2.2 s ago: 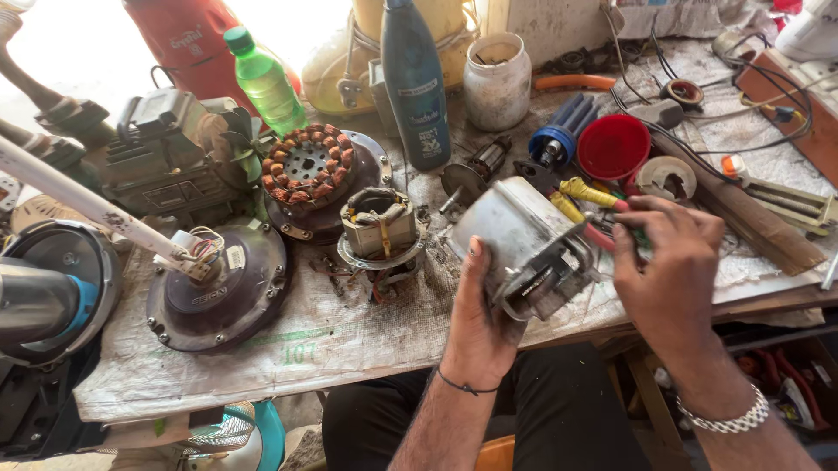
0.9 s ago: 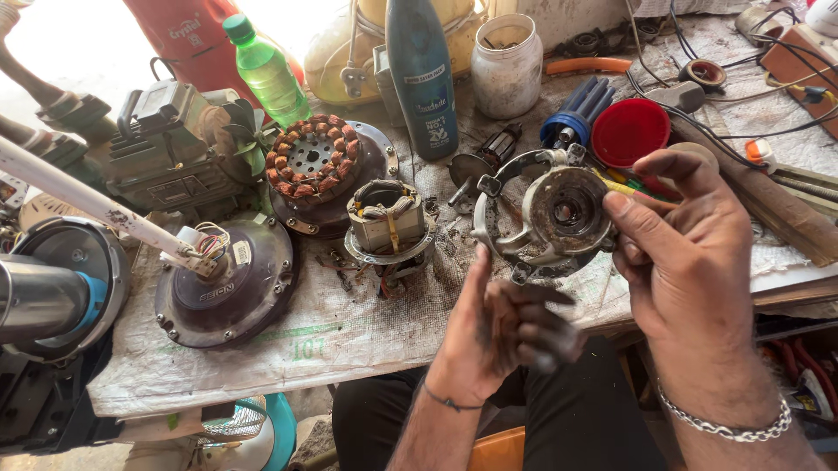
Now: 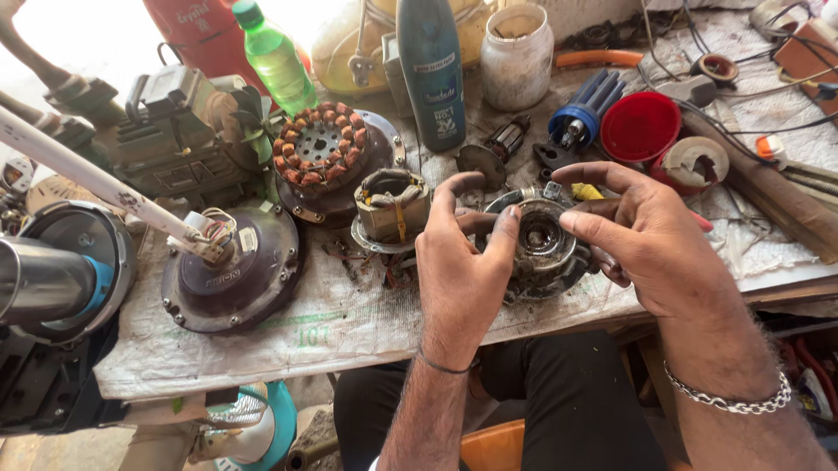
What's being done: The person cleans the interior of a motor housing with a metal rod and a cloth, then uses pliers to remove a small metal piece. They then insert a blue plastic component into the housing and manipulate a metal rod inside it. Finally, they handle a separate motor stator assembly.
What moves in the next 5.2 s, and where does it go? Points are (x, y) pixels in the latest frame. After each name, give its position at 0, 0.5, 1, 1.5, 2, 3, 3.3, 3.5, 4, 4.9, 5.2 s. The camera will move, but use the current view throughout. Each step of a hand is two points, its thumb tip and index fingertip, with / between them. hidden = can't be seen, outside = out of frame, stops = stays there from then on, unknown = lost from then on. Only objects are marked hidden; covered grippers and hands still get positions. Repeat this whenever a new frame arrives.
grey metal motor housing: (540, 243) (545, 252) (540, 253) (532, 248) (528, 251) (528, 254) (527, 253) (528, 253) (525, 249) (514, 284) (528, 283)
left hand: (514, 214)/(478, 176) (525, 221)/(519, 220) (506, 225)/(507, 224) (561, 273)/(510, 210) (567, 276)/(496, 211) (571, 294)/(486, 215) (572, 298)/(490, 217) (579, 304)/(491, 217) (574, 299)/(480, 212) (535, 313)/(462, 244) (526, 297)/(461, 233)
right hand: (566, 221)/(559, 181) (554, 219)/(557, 179) (560, 218)/(566, 183) (577, 231)/(554, 198) (589, 265)/(532, 222) (509, 325)/(518, 265) (555, 250)/(571, 219) (601, 224)/(627, 211) (609, 215)/(612, 202) (576, 252)/(589, 244) (605, 231)/(609, 222)

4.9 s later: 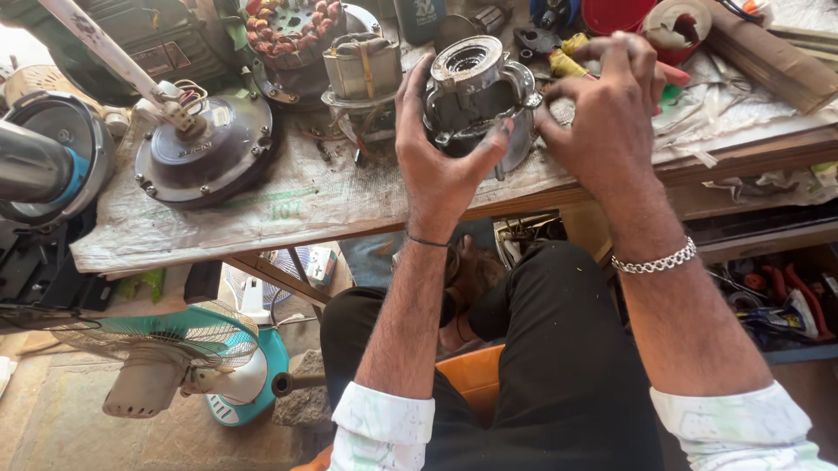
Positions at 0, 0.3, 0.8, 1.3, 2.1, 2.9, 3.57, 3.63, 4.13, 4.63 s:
grey metal motor housing: (477, 98) (489, 99) (473, 87) (490, 83) (488, 89) (479, 84) (483, 89) (483, 88) (483, 90) (467, 75)
blue screwdriver bit holder: (553, 10) (553, 10) (553, 10) (553, 10) (553, 10) (553, 10) (553, 10) (553, 10) (562, 4) outside
left hand: (497, 126)/(427, 60) (486, 104)/(426, 53) (400, 82)/(435, 55) (520, 123)/(451, 65) (520, 116)/(449, 60) (516, 109)/(432, 61) (517, 114)/(439, 63) (518, 115)/(439, 63) (524, 108)/(440, 66) (517, 102)/(427, 60)
right hand: (548, 111)/(560, 102) (571, 69)/(575, 62) (594, 65)/(592, 59) (733, 13)/outside (592, 80)/(583, 57) (574, 71)/(565, 57) outside outside (569, 15)/outside outside

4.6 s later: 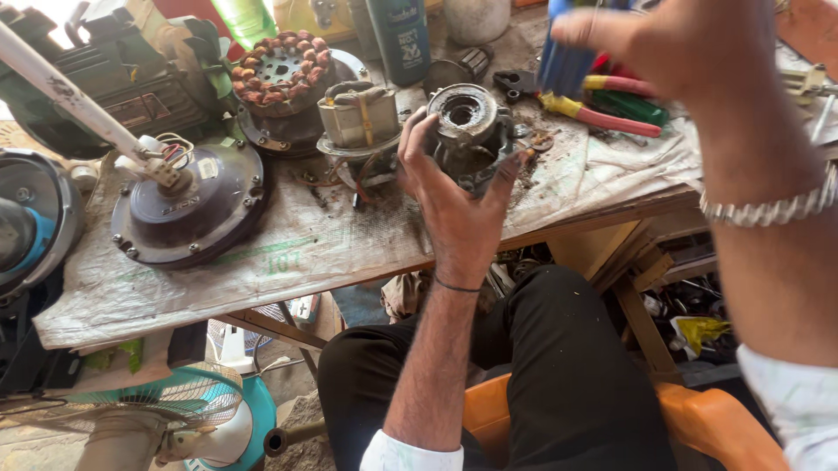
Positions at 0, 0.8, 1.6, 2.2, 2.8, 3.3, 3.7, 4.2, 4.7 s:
pliers with red and yellow handles: (571, 98) (571, 98) (571, 98) (571, 98) (565, 97) (551, 128) stops
blue screwdriver bit holder: (568, 52) (572, 183) (568, 188) (560, 181) (556, 186) (558, 192) (551, 191) (528, 184) (536, 186)
shallow red plastic lid: (602, 38) (602, 38) (602, 38) (602, 38) (602, 38) (583, 17) (569, 20) (580, 18) (580, 18)
thin metal screwdriver rod: hidden hidden (633, 140) (564, 154) (560, 160) hidden hidden hidden hidden
thin metal screwdriver rod: hidden hidden hidden hidden hidden (593, 124) (593, 124) (607, 114) (625, 101)
left hand: (524, 159)/(433, 122) (579, 210)/(547, 152) (581, 210)/(547, 155) (570, 199)/(533, 155) (572, 206)/(533, 162) (573, 207)/(538, 163) (569, 211)/(530, 164) (556, 200)/(509, 155) (562, 207)/(508, 162)
right hand: (577, 48)/(616, 13) (635, 175)/(611, 113) (600, 147)/(613, 128) (625, 134)/(618, 129) (578, 135)/(598, 93) (588, 44)/(605, 23) (579, 85)/(584, 60) (599, 127)/(615, 104) (614, 132)/(629, 74)

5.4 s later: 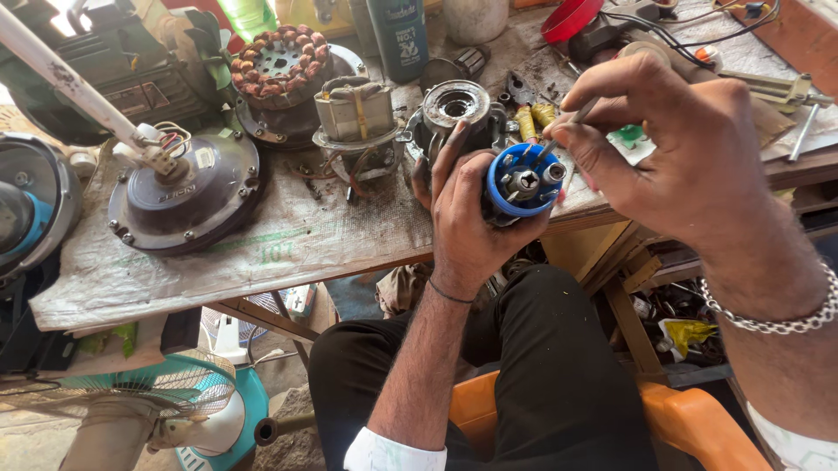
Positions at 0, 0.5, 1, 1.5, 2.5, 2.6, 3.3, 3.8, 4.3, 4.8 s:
grey metal motor housing: (456, 120) (456, 120) (456, 120) (456, 120) (456, 120) (456, 120) (456, 120) (455, 125) (460, 137) (462, 150)
pliers with red and yellow handles: (536, 120) (536, 120) (536, 120) (536, 120) (536, 120) (536, 120) (536, 120) (536, 120) (540, 118) (608, 63)
blue screwdriver bit holder: (522, 182) (492, 189) (482, 192) (480, 189) (566, 141) (570, 68) (538, 18) outside hidden hidden
red cap with worn beige top: (642, 55) (642, 55) (642, 55) (648, 41) (759, 29) outside hidden hidden hidden hidden
left hand: (547, 201)/(495, 155) (534, 198)/(485, 158) (530, 204)/(477, 164) (528, 197)/(474, 154) (610, 158)/(570, 61) (611, 86)/outside (532, 114)/(399, 24) (492, 168)/(405, 105) (482, 182)/(408, 109) (483, 196)/(415, 113)
right hand: (552, 134)/(569, 103) (631, 56)/(630, 29) (601, 26)/outside (644, 89)/(632, 37) (610, 96)/(586, 51) outside/(619, 37) unknown

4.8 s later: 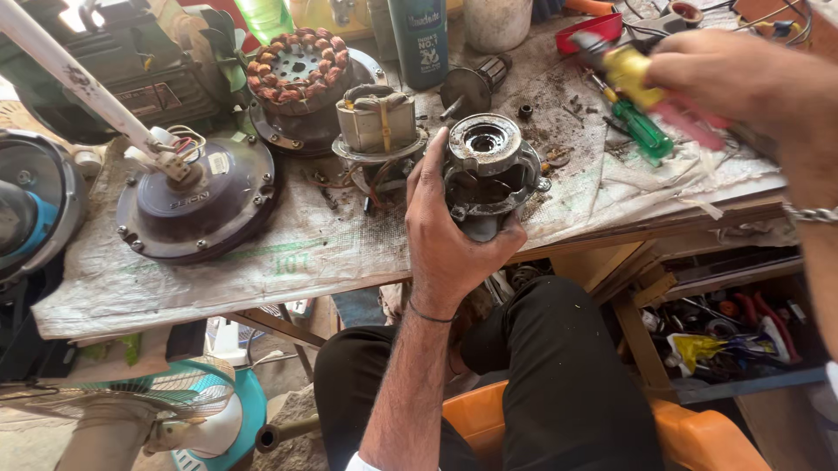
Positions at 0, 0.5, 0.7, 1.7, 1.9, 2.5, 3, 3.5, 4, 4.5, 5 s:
grey metal motor housing: (490, 170) (493, 173) (507, 177) (522, 190) (539, 179) (536, 179) (532, 181) (530, 174) stops
pliers with red and yellow handles: (638, 79) (655, 100) (661, 103) (692, 116) stops
left hand: (508, 218)/(441, 130) (515, 216)/(449, 130) (531, 219)/(471, 136) (502, 173)/(464, 135) (511, 144)/(479, 132) (507, 156)/(471, 149) (557, 196)/(482, 144) (553, 197)/(488, 140) stops
right hand: (643, 82)/(651, 96) (676, 125)/(703, 100) (627, 113)/(630, 94) (609, 232)/(617, 222) (581, 256)/(588, 241) (592, 170)/(600, 160) (583, 154)/(587, 147) (577, 146)/(587, 159) (592, 160)/(587, 162) (581, 159)/(583, 160) (581, 162)/(586, 163)

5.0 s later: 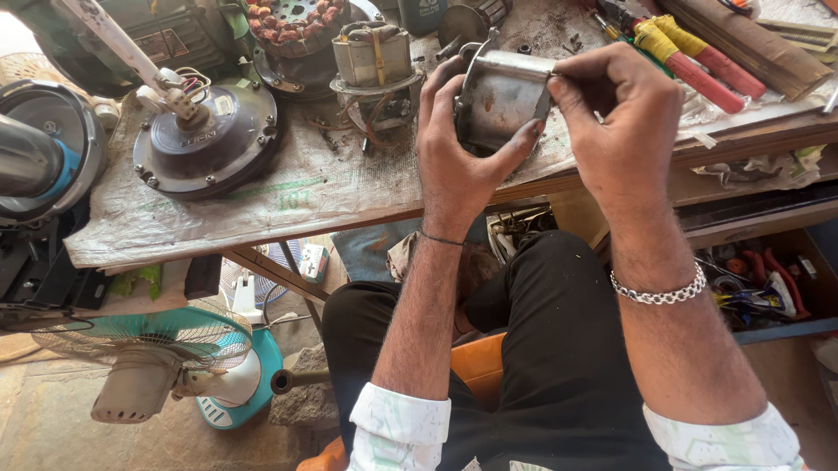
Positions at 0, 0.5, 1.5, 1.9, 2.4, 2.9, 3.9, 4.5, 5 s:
grey metal motor housing: (504, 94) (510, 94) (589, 21) (635, 22) (513, 75) (454, 94) (459, 109) (432, 62) (506, 42)
motor rotor with round disc: (471, 21) (471, 21) (471, 21) (471, 21) (471, 21) (471, 21) outside (610, 24) (623, 77)
left hand: (536, 125)/(471, 70) (545, 135)/(478, 67) (483, 108)/(398, 67) (538, 115)/(464, 50) (553, 149)/(435, 40) (497, 154)/(396, 88) (498, 165)/(402, 104) (442, 112)/(432, 88) (534, 101)/(458, 36)
right hand: (557, 78)/(562, 79) (567, 62)/(584, 26) (588, 28)/(622, 5) (673, 20)/(672, 32) (572, 82)/(578, 44) (579, 94)/(583, 76) outside (595, 75)/(633, 17) (586, 108)/(627, 30)

